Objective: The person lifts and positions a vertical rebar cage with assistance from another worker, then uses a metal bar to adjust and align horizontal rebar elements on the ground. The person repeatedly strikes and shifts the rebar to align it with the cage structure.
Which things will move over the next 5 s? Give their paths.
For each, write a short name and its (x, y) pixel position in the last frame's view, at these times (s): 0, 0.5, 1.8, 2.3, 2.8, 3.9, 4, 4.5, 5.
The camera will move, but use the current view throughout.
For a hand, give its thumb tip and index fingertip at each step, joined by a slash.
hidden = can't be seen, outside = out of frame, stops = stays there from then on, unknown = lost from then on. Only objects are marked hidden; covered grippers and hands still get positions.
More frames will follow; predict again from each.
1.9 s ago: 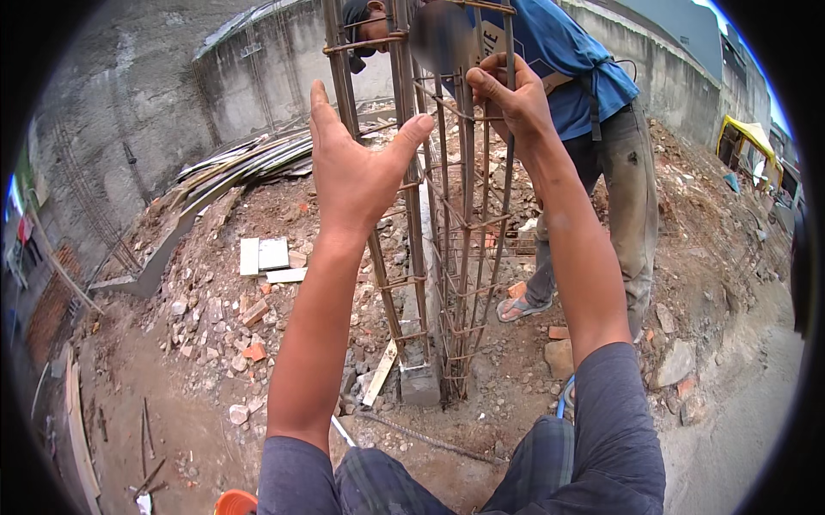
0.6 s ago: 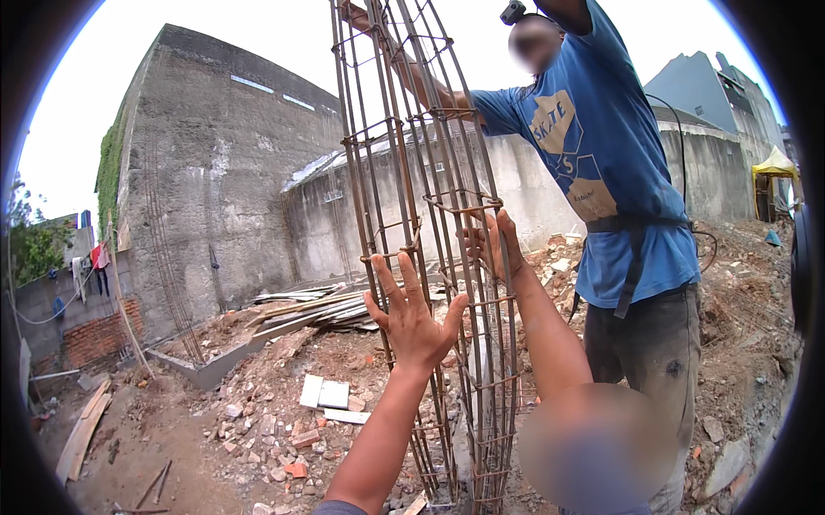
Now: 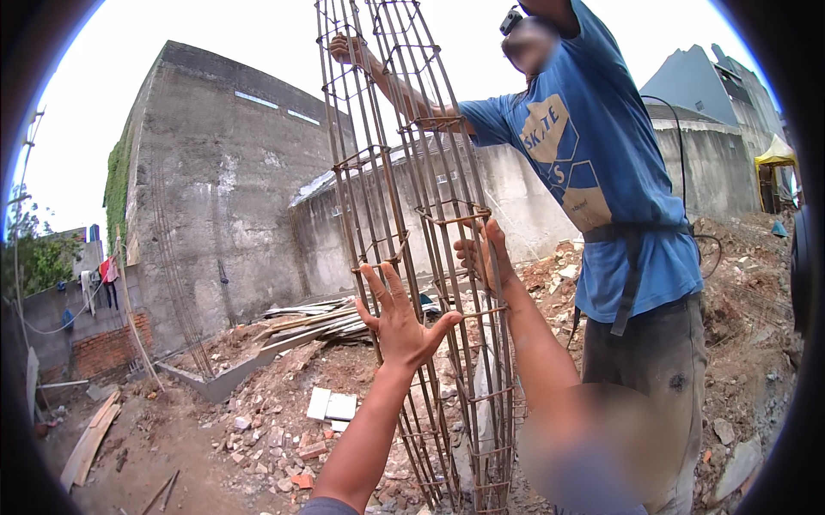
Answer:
rusty rebar column cage: (425, 238) (428, 258) hidden hidden (455, 408) (455, 414) (457, 414) (453, 409) (446, 415)
ribbed steel bar: hidden hidden outside outside outside outside outside (466, 507) (462, 507)
left hand: (460, 318)/(382, 264) (469, 318)/(409, 285) unknown
right hand: (492, 218)/(463, 221) (484, 220)/(458, 228) outside outside outside outside outside outside outside

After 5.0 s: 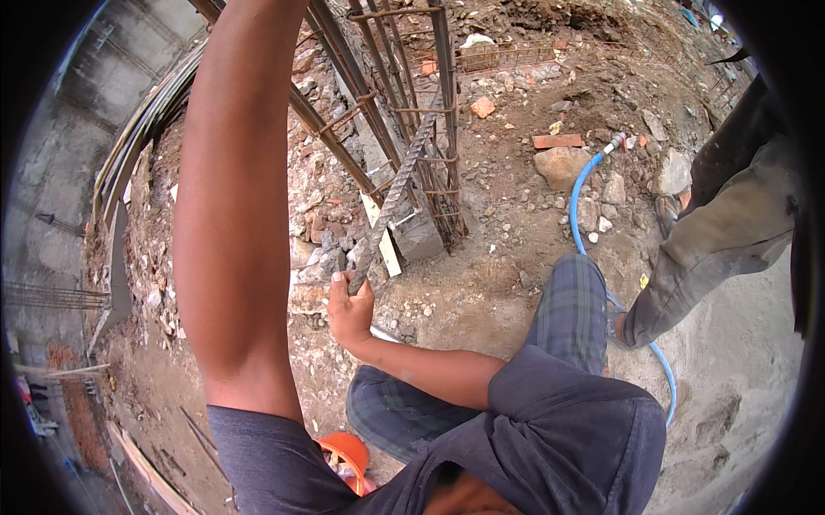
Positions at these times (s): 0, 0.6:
ribbed steel bar: (393, 202) (454, 215)
right hand: (334, 277)/(338, 283) (473, 308)/(473, 301)

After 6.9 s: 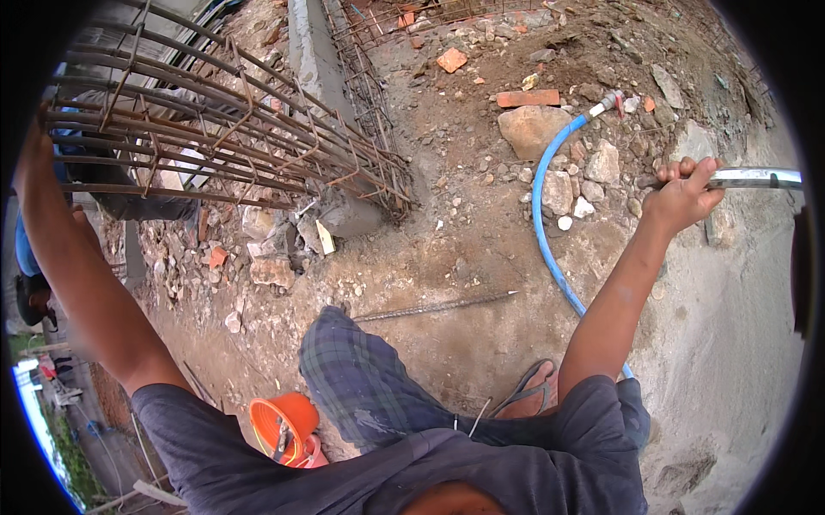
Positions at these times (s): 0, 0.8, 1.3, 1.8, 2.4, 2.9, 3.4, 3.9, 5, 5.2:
rusty rebar column cage: hidden hidden hidden hidden hidden (73, 228) (53, 228) (55, 239) (57, 209) (57, 219)
shiny metal pipe: (741, 178) (701, 164) (483, 82) (443, 185) hidden (376, 117) outside outside (394, 140) (417, 91)
right hand: (701, 163)/(703, 167) (618, 131)/(624, 139) (473, 154)/(477, 150) (420, 238)/(428, 234) unknown

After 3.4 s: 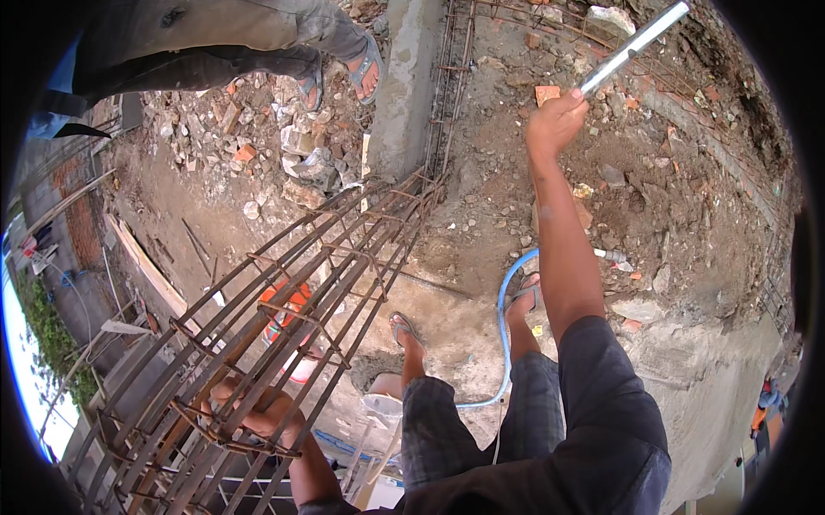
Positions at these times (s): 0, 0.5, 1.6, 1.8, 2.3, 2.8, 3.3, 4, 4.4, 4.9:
rusty rebar column cage: (245, 373) (240, 368) (214, 334) (211, 333) (213, 333) (216, 328) (217, 335) (212, 330) stops
shiny metal pipe: (619, 58) (560, 32) (451, 193) (489, 186) (443, 248) (548, 209) (619, 184) (615, 183) (429, 287) (567, 206)
left hand: (240, 389)/(226, 395) (238, 380)/(238, 375) (230, 367)/(236, 361) (228, 359)/(230, 354) (198, 371)/(201, 354) (207, 365)/(208, 363) (201, 379)/(212, 371) (202, 375)/(211, 367) (203, 374)/(223, 376) (205, 360)/(215, 354)
right hand: (561, 96)/(551, 108) (553, 71)/(542, 88) (461, 223)/(467, 240) (513, 216)/(514, 237) (466, 274)/(465, 288) (510, 257)/(499, 263) (579, 237)/(556, 242) (570, 240)/(549, 245) (441, 310)/(448, 320) (546, 279)/(532, 288)

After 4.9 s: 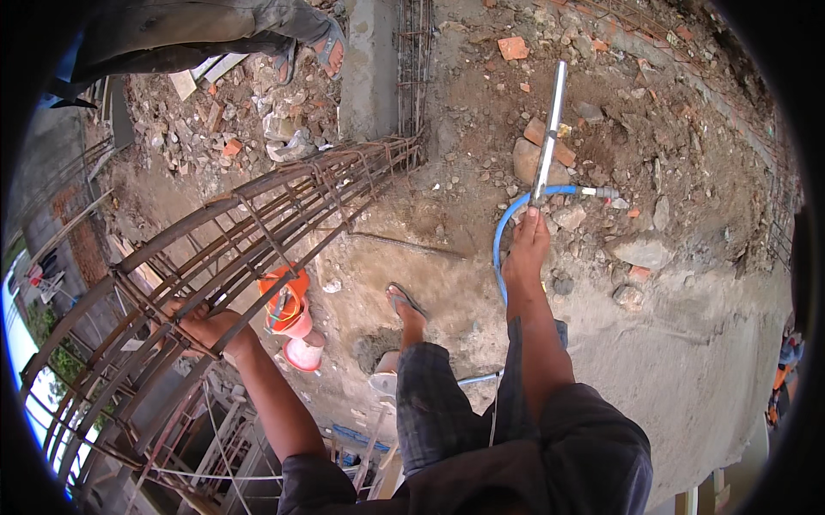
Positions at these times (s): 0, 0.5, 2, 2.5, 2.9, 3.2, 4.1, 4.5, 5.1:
rusty rebar column cage: (193, 283) (185, 282) (145, 250) hidden hidden hidden hidden hidden hidden
shiny metal pipe: (548, 144) (447, 227) (450, 312) (395, 368) stops
left hand: (177, 306)/(187, 300) (169, 312)/(188, 323) (200, 267)/(177, 274) (238, 238)/(187, 225) (75, 406)/(56, 377) unknown
right hand: (531, 211)/(518, 224) (449, 248)/(451, 265) (452, 348)/(469, 336) unknown

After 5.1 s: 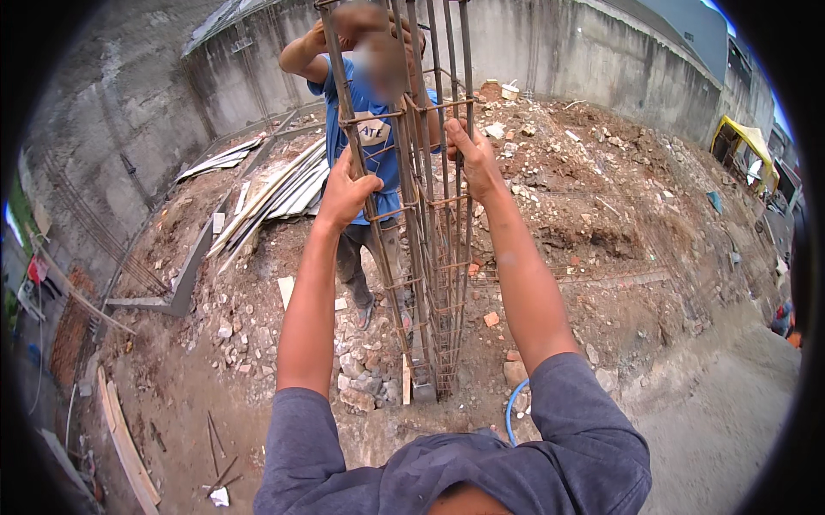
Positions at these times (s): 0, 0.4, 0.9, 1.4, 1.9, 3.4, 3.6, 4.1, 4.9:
rusty rebar column cage: (412, 167) (413, 178) (420, 182) (423, 197) (434, 287) (434, 287) (434, 287) (434, 287) (423, 255)
shiny metal pipe: (483, 453) (483, 453) (483, 453) (483, 453) (483, 453) (471, 504) (473, 496) (624, 438) (466, 475)
left hand: (379, 179)/(370, 139) (379, 178)/(367, 141) (378, 178)/(374, 147) (386, 185)/(379, 155) (391, 274)/(347, 228) (416, 507)/(410, 501) (416, 468)/(410, 454) (405, 317)/(371, 267) (407, 291)/(395, 261)
right hand: (450, 123)/(447, 134) (445, 123)/(443, 130) (444, 129)/(445, 131) (463, 128)/(459, 135) (516, 326)/(513, 331) (470, 496)/(466, 497) (470, 501)/(469, 505) (613, 439)/(608, 442) (458, 500)/(465, 507)

